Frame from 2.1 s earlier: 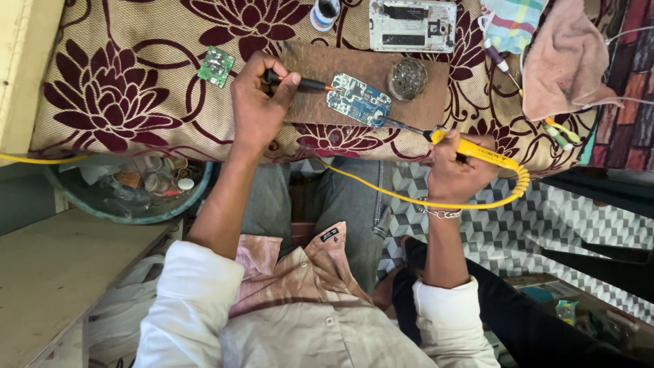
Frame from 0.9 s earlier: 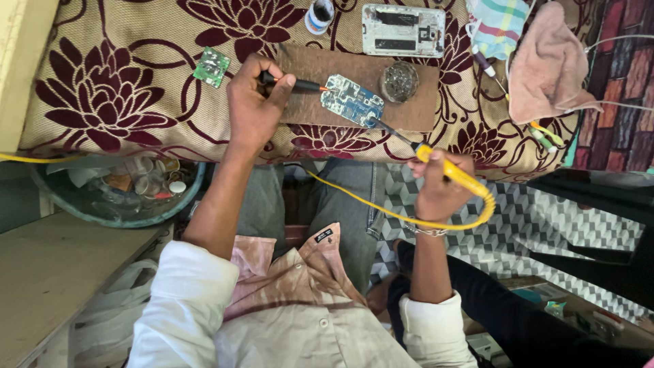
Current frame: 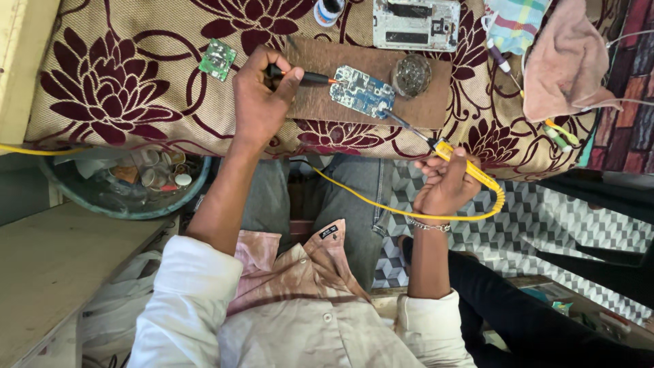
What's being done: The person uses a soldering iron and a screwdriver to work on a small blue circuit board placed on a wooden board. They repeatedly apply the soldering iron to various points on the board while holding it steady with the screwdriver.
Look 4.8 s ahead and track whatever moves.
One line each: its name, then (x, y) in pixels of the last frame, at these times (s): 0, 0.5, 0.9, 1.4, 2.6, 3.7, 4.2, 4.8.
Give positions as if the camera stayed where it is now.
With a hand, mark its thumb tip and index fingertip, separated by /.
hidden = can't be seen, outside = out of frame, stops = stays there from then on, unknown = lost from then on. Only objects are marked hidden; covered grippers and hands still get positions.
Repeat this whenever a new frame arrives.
yellow soldering iron: (450, 154) (449, 153) (447, 154) (446, 154) (412, 139) (402, 136) (404, 128) (400, 140)
right hand: (463, 152)/(450, 153) (462, 147)/(446, 148) (461, 147)/(441, 150) (458, 147)/(436, 155) (418, 136)/(418, 132) (401, 132)/(409, 129) (407, 124)/(412, 122) (401, 138)/(406, 133)

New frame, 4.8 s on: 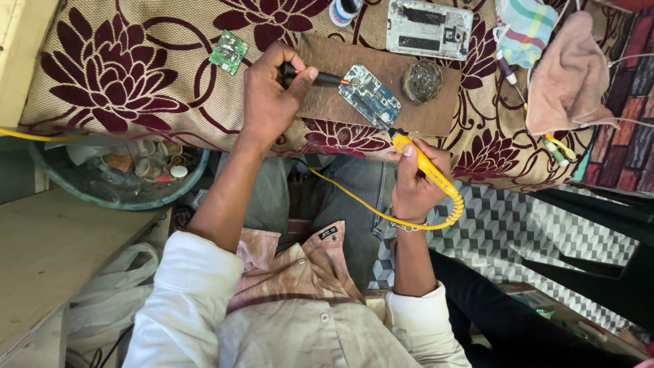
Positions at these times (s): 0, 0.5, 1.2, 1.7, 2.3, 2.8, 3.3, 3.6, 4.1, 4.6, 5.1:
yellow soldering iron: (409, 149) (407, 143) (419, 149) (425, 145) (417, 128) (419, 145) (418, 143) (415, 143) (419, 140) (422, 138) (415, 141)
blue circuit board: (369, 97) (370, 88) (371, 89) (370, 86) (370, 87) (369, 87) (369, 87) (367, 85) stops
left hand: (314, 71)/(300, 72) (313, 68)/(298, 72) (311, 67)/(296, 70) (304, 58)/(290, 60) (298, 60)/(287, 64) (303, 62)/(289, 65) (304, 64)/(292, 64) stops
right hand: (411, 147)/(416, 142) (410, 141)/(417, 135) (423, 146)/(426, 145) (430, 143)/(430, 139) (421, 125)/(424, 118) (425, 143)/(426, 138) (422, 140)/(422, 137) (418, 140)/(420, 137) (426, 137)/(424, 136) (430, 134)/(424, 133) (421, 140)/(420, 138)

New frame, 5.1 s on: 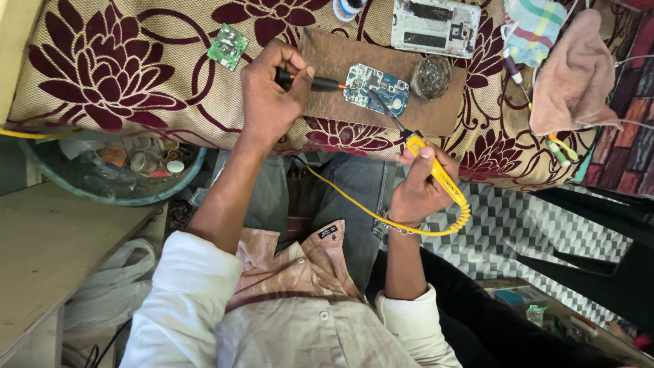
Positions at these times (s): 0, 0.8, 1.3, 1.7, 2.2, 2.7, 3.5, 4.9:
yellow soldering iron: (422, 151) (424, 150) (422, 150) (421, 151) (415, 151) (413, 161) (416, 190) (384, 182)
black and orange screwdriver: (313, 82) (313, 80) (314, 78) (312, 77) (312, 76) (320, 78) (337, 108) (331, 92)
blue circuit board: (376, 90) (376, 89) (376, 89) (376, 87) (376, 91) (364, 101) (366, 117) (378, 110)
left hand: (310, 69)/(301, 68) (310, 66)/(299, 67) (310, 65)/(300, 65) (310, 62)/(300, 63) (309, 62)/(298, 63) (317, 71)/(302, 73) (338, 101)/(322, 101) (335, 93)/(325, 82)
right hand: (429, 150)/(428, 148) (431, 149)/(430, 145) (429, 149)/(429, 143) (426, 148)/(427, 143) (421, 150)/(423, 140) (435, 164)/(405, 149) (433, 200)/(423, 165) (382, 200)/(390, 160)

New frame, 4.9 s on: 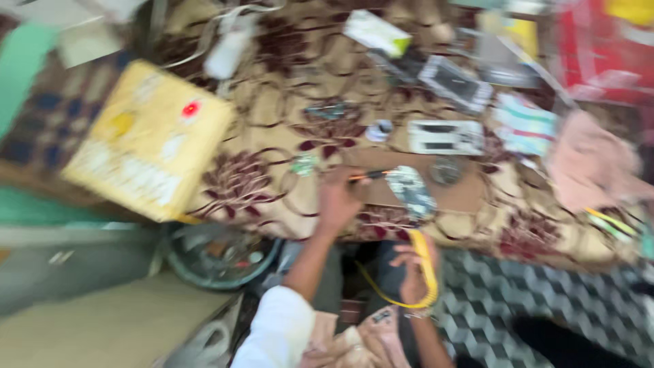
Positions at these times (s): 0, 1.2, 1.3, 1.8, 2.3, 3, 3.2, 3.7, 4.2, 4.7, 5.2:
yellow soldering iron: (419, 243) hidden hidden (396, 187) (446, 194) (473, 204) (460, 200) (471, 174) (464, 163) (462, 159) (456, 151)
black and orange screwdriver: (368, 176) (301, 130) (304, 131) (330, 137) (344, 139) (374, 133) (367, 146) (354, 157) stops
blue circuit board: (411, 192) (385, 152) (385, 152) (385, 152) (396, 155) (410, 160) (404, 158) stops
left hand: (370, 176)/(363, 170) (302, 134)/(303, 123) (305, 134)/(306, 124) (333, 164)/(332, 148) (345, 146)/(342, 136) (377, 134)/(378, 132) (364, 147)/(365, 144) (347, 149)/(345, 154) stops
right hand: (418, 256)/(423, 227) (308, 146)/(318, 152) (310, 148)/(320, 154) (397, 187)/(387, 182) (459, 203)/(451, 185) (482, 210)/(475, 198) (469, 207)/(462, 194) (500, 165)/(471, 168) (490, 149)/(465, 158) (487, 144)/(462, 155) (479, 141)/(454, 144)

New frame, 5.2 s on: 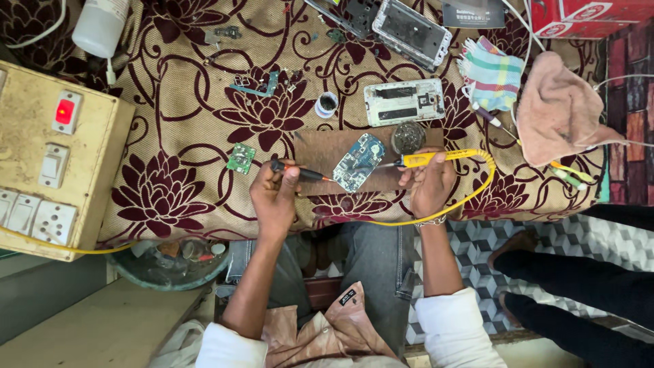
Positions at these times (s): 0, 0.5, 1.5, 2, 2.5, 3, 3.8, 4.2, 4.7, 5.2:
yellow soldering iron: (421, 159) (416, 161) (420, 162) (353, 226) (341, 204) (343, 239) (320, 222) (333, 201) (345, 216) (409, 224)
black and orange screwdriver: (304, 172) (302, 172) (302, 169) (301, 192) (316, 202) (260, 224) (308, 175) (313, 179) (318, 193) (318, 201)
left hand: (295, 168)/(293, 165) (294, 169)/(294, 165) (292, 161)/(294, 162) (296, 188)/(293, 184) (312, 211)/(310, 203) (243, 208)/(242, 199) (307, 180)/(308, 178) (310, 188)/(310, 178) (323, 211)/(322, 201) (342, 228)/(338, 218)
right hand: (447, 149)/(418, 149) (439, 148)/(414, 147) (441, 147)/(415, 146) (342, 241)/(341, 226) (357, 251)/(368, 221) (356, 231)/(372, 209) (400, 237)/(409, 225) (308, 222)/(316, 203) (323, 237)/(320, 208) (390, 209)/(379, 205)

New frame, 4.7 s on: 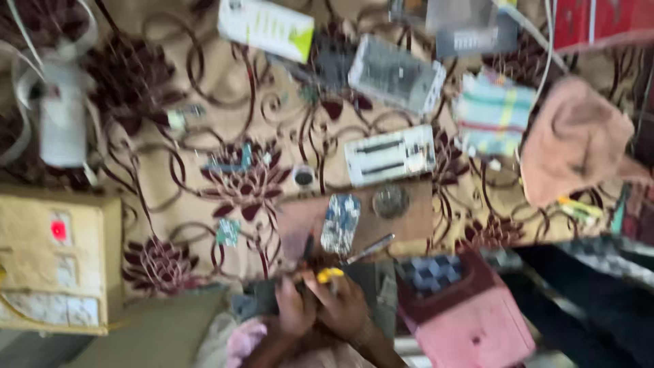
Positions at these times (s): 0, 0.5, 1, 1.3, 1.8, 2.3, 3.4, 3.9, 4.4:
yellow soldering iron: (331, 273) (389, 280) (446, 247) (443, 251) (431, 246) (424, 243) (415, 249) (415, 246) (410, 243)
black and orange screwdriver: (306, 256) (303, 274) (305, 240) (301, 232) (306, 229) (305, 230) (302, 237) stops
left hand: (310, 271)/(308, 266) (325, 297)/(319, 293) (290, 233)/(297, 233) (281, 225)/(291, 224) (293, 221)/(300, 219) (297, 215)/(301, 211) stops
right hand: (313, 293)/(307, 271) (372, 266)/(364, 257) (459, 236)/(445, 234) (450, 236)/(445, 238) (441, 231)/(432, 231) (431, 220)/(423, 219) (416, 217)/(405, 220) (413, 215)/(403, 220) (411, 210)/(403, 213)

